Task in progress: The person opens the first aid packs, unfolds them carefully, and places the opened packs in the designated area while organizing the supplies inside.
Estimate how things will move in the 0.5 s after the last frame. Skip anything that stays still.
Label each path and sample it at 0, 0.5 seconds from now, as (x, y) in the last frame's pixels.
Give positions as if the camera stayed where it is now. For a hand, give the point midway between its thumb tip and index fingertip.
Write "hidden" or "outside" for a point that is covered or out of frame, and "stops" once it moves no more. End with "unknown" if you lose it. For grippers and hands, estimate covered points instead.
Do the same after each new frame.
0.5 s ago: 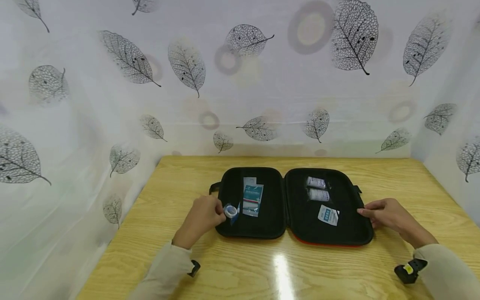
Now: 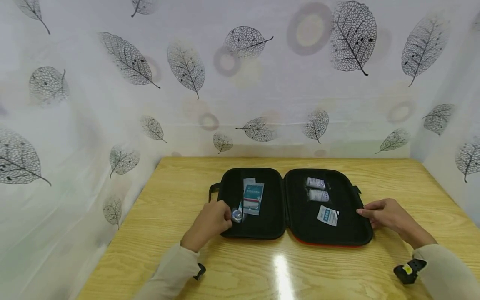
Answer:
small tape roll in clear blue wrapper: (238, 216) (248, 219)
left hand: (228, 224) (239, 224)

